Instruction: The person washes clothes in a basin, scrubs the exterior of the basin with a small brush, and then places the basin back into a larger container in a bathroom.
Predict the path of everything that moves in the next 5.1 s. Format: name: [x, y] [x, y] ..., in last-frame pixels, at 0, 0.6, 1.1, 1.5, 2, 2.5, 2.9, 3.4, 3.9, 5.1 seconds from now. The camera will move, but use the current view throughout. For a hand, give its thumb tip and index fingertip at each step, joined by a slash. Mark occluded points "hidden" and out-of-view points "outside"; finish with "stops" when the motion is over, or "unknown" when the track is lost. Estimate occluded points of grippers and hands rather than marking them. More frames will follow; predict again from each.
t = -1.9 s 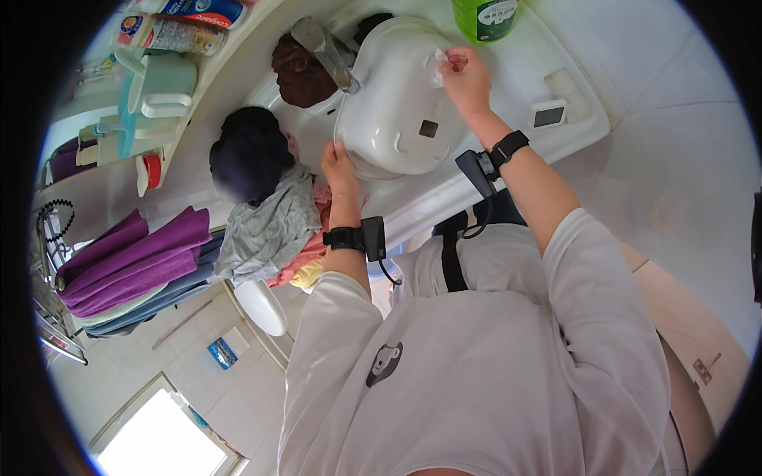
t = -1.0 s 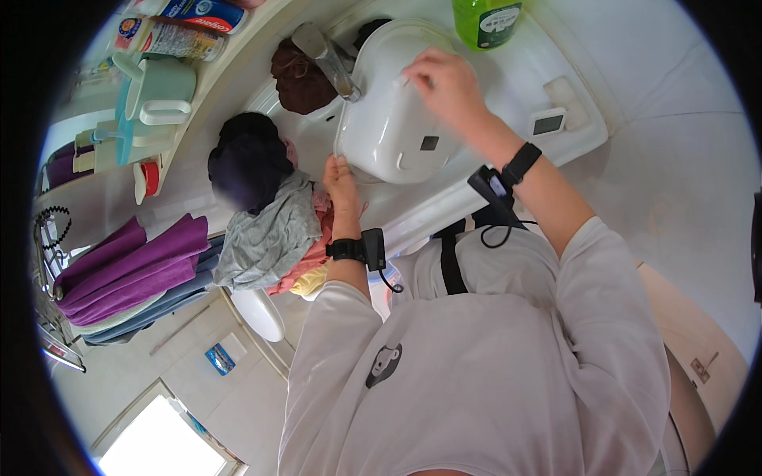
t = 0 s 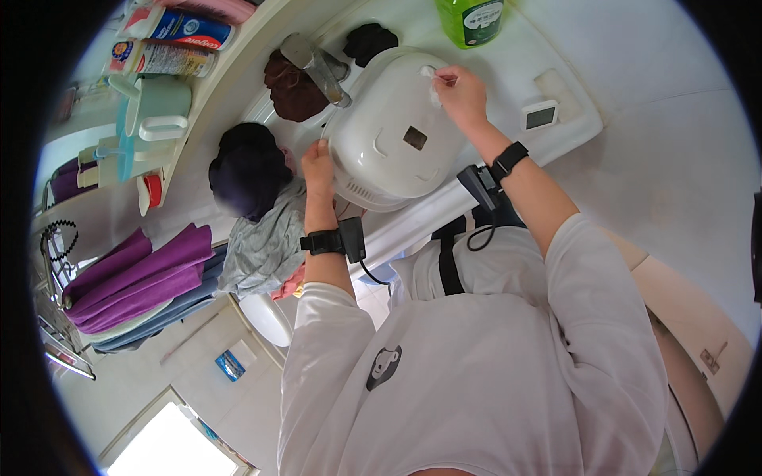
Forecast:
white plastic basin: [396, 126] [396, 124] [395, 125] [396, 123] [395, 123] [396, 122] [417, 153] [430, 171] [417, 165] [309, 188]
small white scrubber: [431, 81] [426, 76] [416, 73] [462, 102] [461, 108] [468, 110] hidden hidden hidden hidden
left hand: [323, 140]/[329, 140] [325, 142]/[330, 145] [324, 144]/[329, 148] [324, 143]/[328, 147] [324, 143]/[328, 147] [325, 145]/[328, 151] [347, 172]/[346, 168] [364, 199]/[366, 192] [348, 197]/[350, 189] [297, 243]/[306, 257]
right hand: [435, 82]/[435, 78] [428, 66]/[436, 68] [423, 72]/[428, 72] [466, 98]/[468, 99] [464, 102]/[466, 100] [475, 114]/[475, 111] [472, 83]/[467, 90] [475, 109]/[485, 98] [476, 109]/[469, 93] [406, 160]/[399, 151]

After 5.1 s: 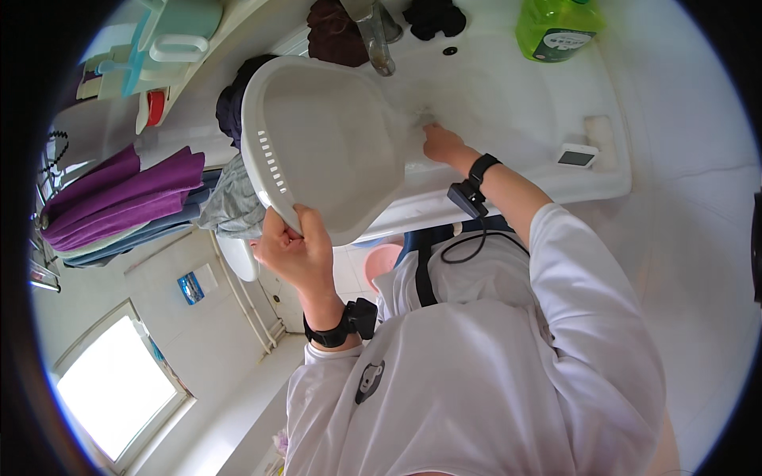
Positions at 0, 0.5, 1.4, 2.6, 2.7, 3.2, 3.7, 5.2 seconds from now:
white plastic basin: [324, 149] [315, 148] [439, 116] [435, 123] stops
dark navy garment: [235, 109] [235, 109] [235, 109] [262, 110] [255, 113] [364, 124] [462, 107] [455, 109]
left hand: [295, 209]/[301, 226] [293, 213]/[300, 228] [375, 166]/[369, 172] [267, 109]/[231, 102] [244, 117]/[218, 115] [337, 147]/[301, 117] [415, 152]/[395, 129] [378, 249]/[388, 244]
right hand: [429, 140]/[425, 128] [428, 135]/[426, 125] [526, 109]/[532, 101] [442, 174]/[443, 168] [441, 172]/[442, 168] [447, 114]/[420, 114] [493, 72]/[495, 61] [363, 213]/[355, 198]

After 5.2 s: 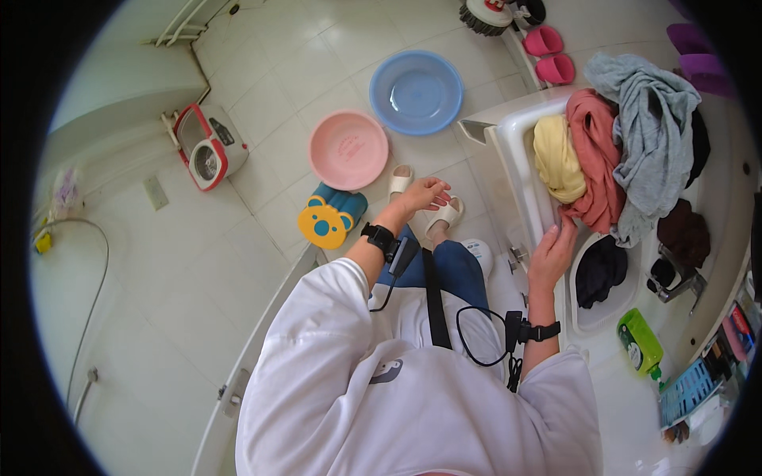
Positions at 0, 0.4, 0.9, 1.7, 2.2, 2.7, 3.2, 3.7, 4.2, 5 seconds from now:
pink plastic basin: [349, 150] [349, 150] [349, 150] [350, 143] [331, 139] [330, 108] [615, 295] [634, 335] [632, 321] [625, 334]
left hand: [446, 183]/[451, 190] [500, 207]/[493, 216] [411, 193]/[414, 198] [359, 180]/[366, 182] [302, 185]/[302, 177] [160, 307]/[157, 251] [579, 372]/[590, 339] [627, 322]/[626, 314] [615, 289]/[620, 282] [608, 265]/[615, 261]
right hand: [553, 226]/[564, 211] [552, 220]/[564, 214] [551, 226]/[562, 212] [606, 284]/[613, 274] [558, 230]/[570, 215] [569, 220]/[566, 205] [624, 322]/[622, 298] [635, 330]/[634, 310] [668, 276]/[661, 253] [610, 337]/[621, 334]

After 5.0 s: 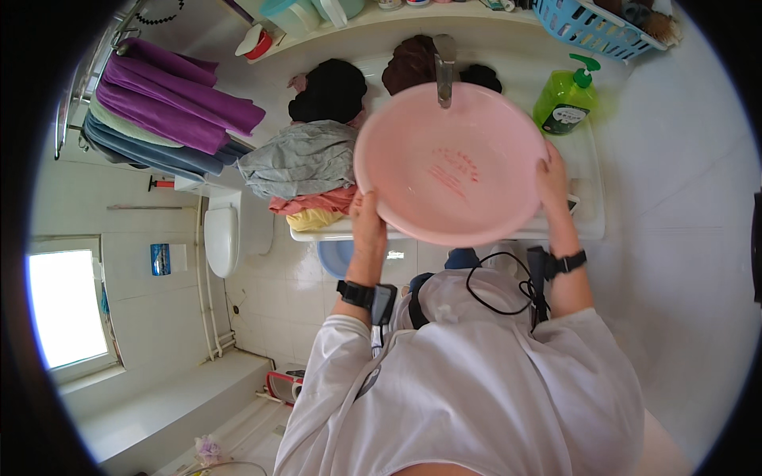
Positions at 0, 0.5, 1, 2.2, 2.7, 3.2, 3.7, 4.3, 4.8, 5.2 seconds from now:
pink plastic basin: [451, 164] [440, 158] [443, 184] [289, 311] [322, 278] [322, 293] [353, 317] hidden hidden hidden
blue plastic basin: [338, 257] [338, 257] [338, 257] [338, 257] [338, 257] [348, 244] [344, 244] [307, 285] [280, 301] [369, 238]
left hand: [374, 192]/[380, 181] [368, 194]/[374, 182] [366, 213]/[373, 204] [280, 344]/[283, 343] [326, 284]/[324, 291] [323, 310]/[325, 311] [349, 339]/[349, 338] [300, 345]/[308, 335] [236, 369]/[225, 358] [270, 287]/[278, 272]
right hand: [538, 157]/[544, 138] [531, 152]/[537, 132] [536, 176]/[540, 157] [364, 276]/[364, 280] [385, 267]/[387, 269] [383, 250]/[387, 252] [378, 246]/[380, 246] [352, 285]/[354, 282] [348, 297]/[351, 290] [480, 197]/[472, 188]

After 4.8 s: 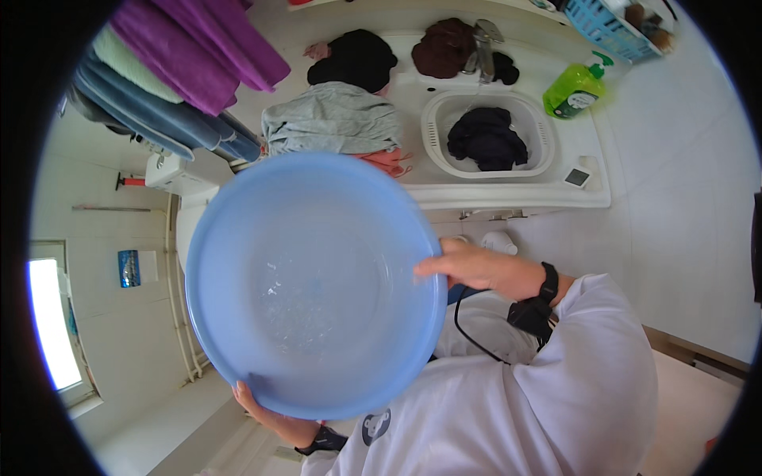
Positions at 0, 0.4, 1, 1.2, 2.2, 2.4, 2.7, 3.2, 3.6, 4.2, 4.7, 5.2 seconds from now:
blue plastic basin: [316, 286] [430, 200] [480, 136] [473, 140] [408, 143] [370, 150] [336, 151] [328, 115] [373, 104] [330, 129] [273, 289] [355, 301]
left hand: [262, 386]/[238, 374] [341, 249]/[341, 234] [422, 165]/[415, 154] [425, 165]/[418, 155] [399, 134]/[397, 142] [392, 144]/[389, 156] [412, 130]/[416, 162] [419, 122]/[421, 179] [483, 125]/[484, 184] [345, 169]/[339, 200] [274, 366]/[271, 364] [348, 313]/[351, 316]
right hand: [418, 266]/[408, 263] [531, 162]/[517, 157] [554, 130]/[553, 121] [547, 135]/[547, 122] [504, 152]/[499, 139] [479, 148]/[473, 133] [453, 151]/[445, 134] [448, 130]/[435, 136] [451, 135]/[436, 141] [467, 150]/[455, 150] [465, 173]/[460, 165] [485, 172]/[477, 164]

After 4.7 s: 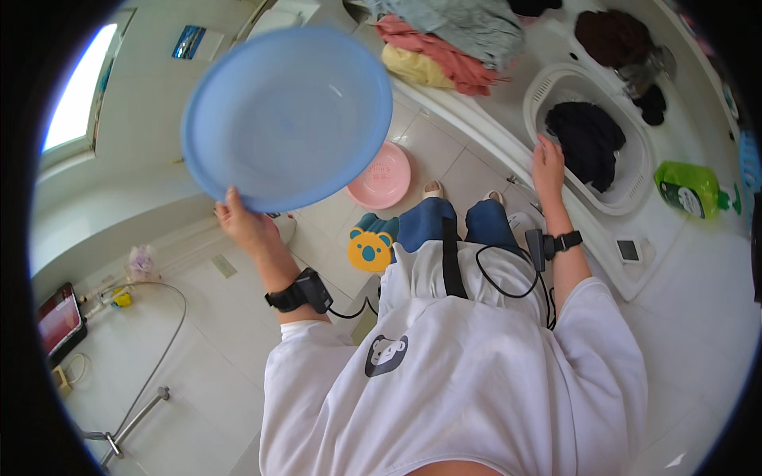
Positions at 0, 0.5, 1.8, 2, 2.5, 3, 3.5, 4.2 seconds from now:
dark navy garment: [586, 143] [586, 143] [586, 143] [586, 143] [587, 140] [604, 137] [604, 147] [622, 117]
blue plastic basin: [287, 120] [368, 176] [397, 140] stops
left hand: [229, 191]/[229, 187] [349, 180]/[349, 186] [457, 150]/[459, 161] [505, 147]/[506, 153] [567, 151]/[570, 126] [606, 118]/[602, 109] [583, 146]/[584, 119] [656, 71]/[656, 83]
right hand: [539, 145]/[541, 134] [557, 161]/[557, 148] [523, 150]/[528, 140] [531, 151]/[536, 140] [599, 179]/[602, 173] [605, 156]/[609, 150] [624, 147]/[624, 136] [651, 167]/[638, 156]

